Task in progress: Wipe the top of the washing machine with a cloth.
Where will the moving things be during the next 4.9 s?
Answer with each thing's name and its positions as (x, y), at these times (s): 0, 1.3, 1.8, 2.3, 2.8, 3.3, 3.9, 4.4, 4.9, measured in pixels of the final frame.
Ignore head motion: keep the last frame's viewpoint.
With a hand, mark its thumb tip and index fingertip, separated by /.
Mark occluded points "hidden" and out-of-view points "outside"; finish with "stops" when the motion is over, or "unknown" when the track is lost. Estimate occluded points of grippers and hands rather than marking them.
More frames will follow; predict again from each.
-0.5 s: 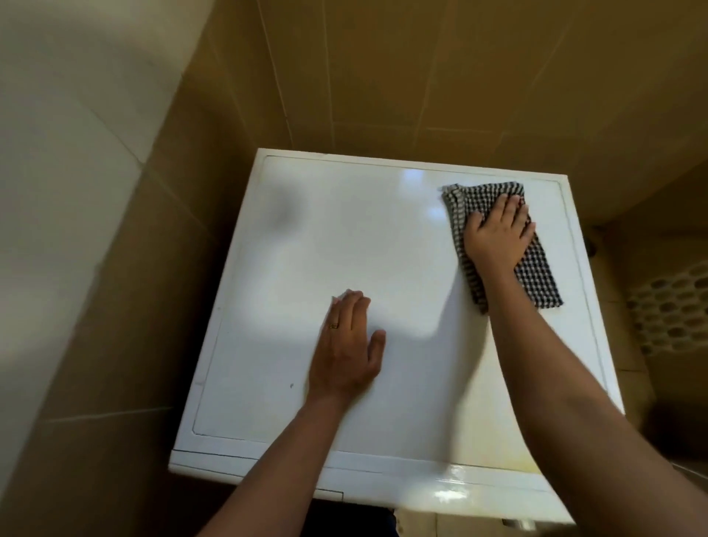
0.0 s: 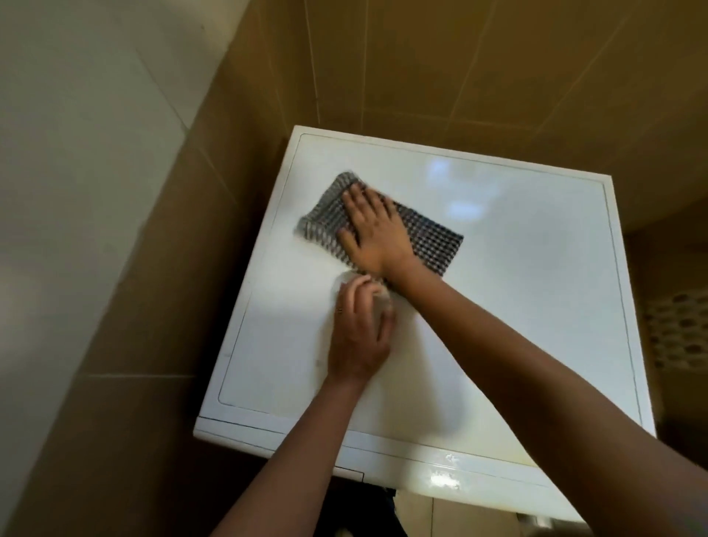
black-and-white checkered cloth: (378, 231) (297, 314) (289, 406) (385, 455) (558, 491) (616, 448) (462, 437) (465, 442) (493, 458)
left hand: (387, 299)/(375, 287) (223, 323)/(221, 321) (216, 388)/(214, 387) (292, 417)/(290, 410) (387, 442)/(383, 423) (442, 430)/(433, 410) (414, 402)/(401, 406) (444, 445)/(422, 432) (469, 418)/(451, 398)
right hand: (343, 228)/(352, 194) (238, 313)/(254, 269) (222, 419)/(234, 361) (333, 481)/(343, 420) (522, 485)/(539, 430) (593, 403)/(639, 387) (453, 402)/(480, 367) (501, 441)/(504, 443) (550, 430)/(542, 425)

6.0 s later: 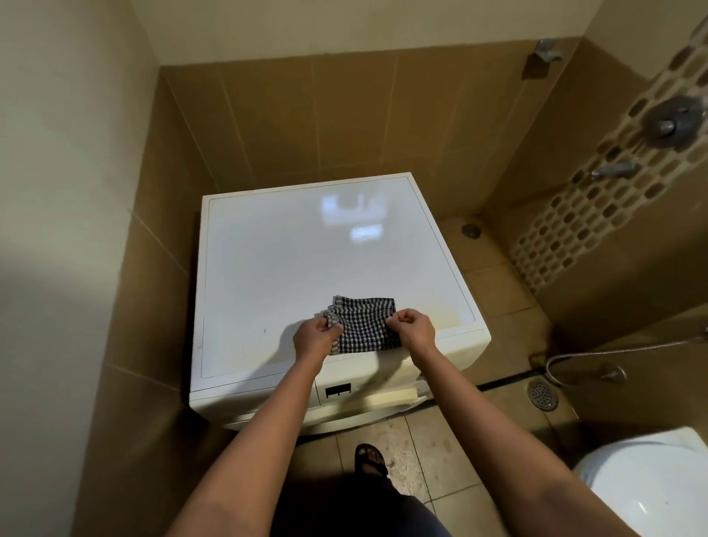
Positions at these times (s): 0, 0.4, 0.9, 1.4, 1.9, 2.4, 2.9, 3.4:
black-and-white checkered cloth: (362, 324) (366, 325) (368, 328) (539, 359) outside hidden hidden hidden
left hand: (341, 325)/(335, 329) (340, 324)/(329, 320) (356, 333)/(349, 333) (465, 313)/(472, 336) outside outside outside outside
right hand: (385, 321)/(390, 324) (399, 324)/(401, 323) (377, 322)/(383, 326) (565, 369)/(546, 349) outside unknown

